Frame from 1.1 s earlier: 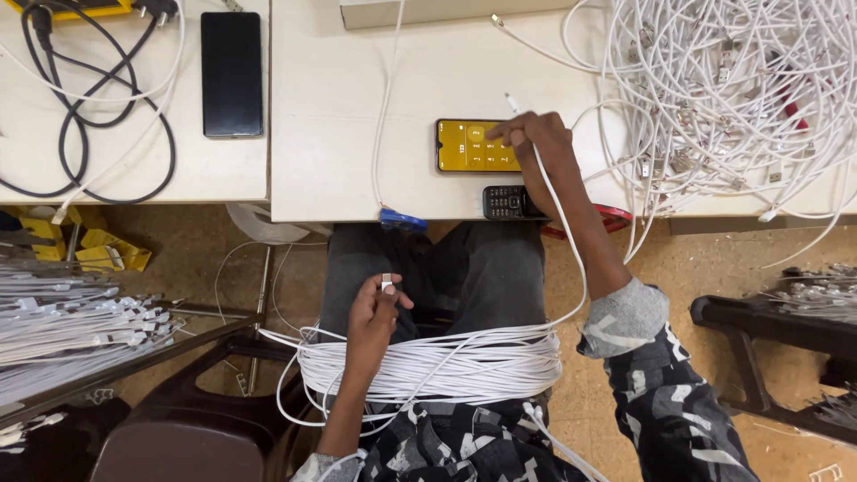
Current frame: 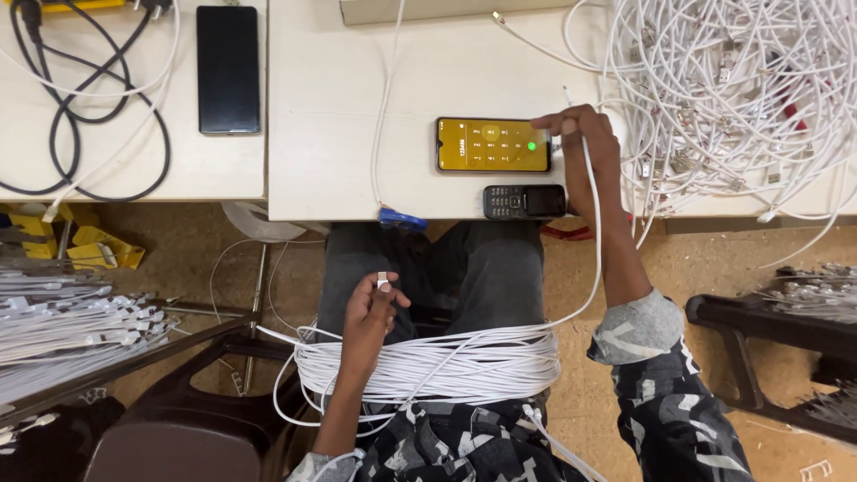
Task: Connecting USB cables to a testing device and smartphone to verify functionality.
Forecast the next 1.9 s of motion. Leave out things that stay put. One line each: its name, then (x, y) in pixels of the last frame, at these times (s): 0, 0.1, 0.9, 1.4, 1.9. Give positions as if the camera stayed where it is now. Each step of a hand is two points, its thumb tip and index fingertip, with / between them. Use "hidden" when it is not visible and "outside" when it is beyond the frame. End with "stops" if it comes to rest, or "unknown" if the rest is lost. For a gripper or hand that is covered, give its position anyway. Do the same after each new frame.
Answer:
right hand: (567, 117)/(554, 129) (584, 126)/(568, 137) (588, 134)/(570, 145) (570, 140)/(558, 153) (542, 154)/(532, 163)

